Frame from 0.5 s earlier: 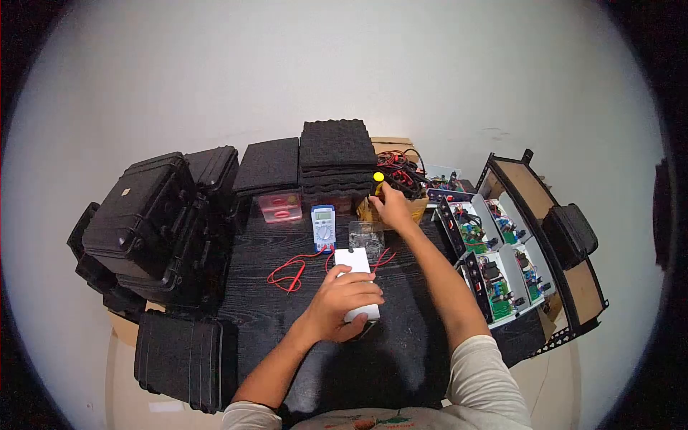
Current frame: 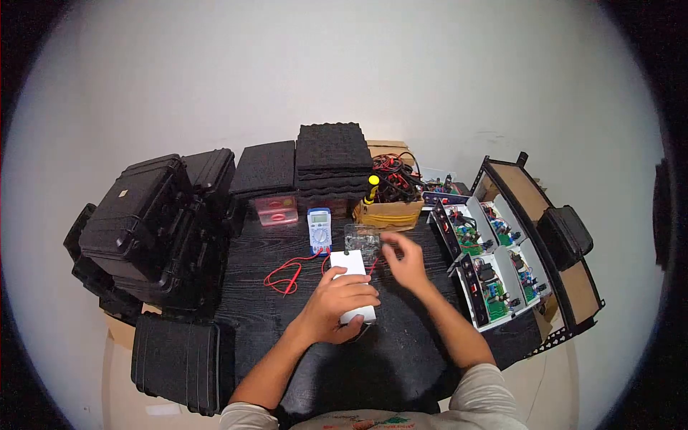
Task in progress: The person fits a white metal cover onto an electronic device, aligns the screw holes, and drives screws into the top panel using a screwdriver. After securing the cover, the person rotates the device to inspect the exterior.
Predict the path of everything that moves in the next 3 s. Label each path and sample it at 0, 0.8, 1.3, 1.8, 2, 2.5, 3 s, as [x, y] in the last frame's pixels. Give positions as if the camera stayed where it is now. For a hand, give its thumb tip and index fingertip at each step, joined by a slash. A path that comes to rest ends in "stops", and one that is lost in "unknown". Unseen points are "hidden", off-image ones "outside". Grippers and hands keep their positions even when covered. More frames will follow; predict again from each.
white metal electronic device: [353, 287] [318, 299] [322, 311] [324, 321] [325, 323] [324, 323] [345, 322]
left hand: [363, 317]/[376, 303] [313, 315]/[319, 290] [293, 334]/[287, 299] [293, 341]/[295, 311] [293, 344]/[296, 310] [288, 336]/[286, 301] [319, 341]/[314, 304]
right hand: [384, 248]/[384, 236] [347, 326]/[344, 307] [362, 328]/[361, 303] [362, 337]/[363, 319] [367, 333]/[367, 316] [357, 331]/[360, 300] [368, 344]/[374, 309]

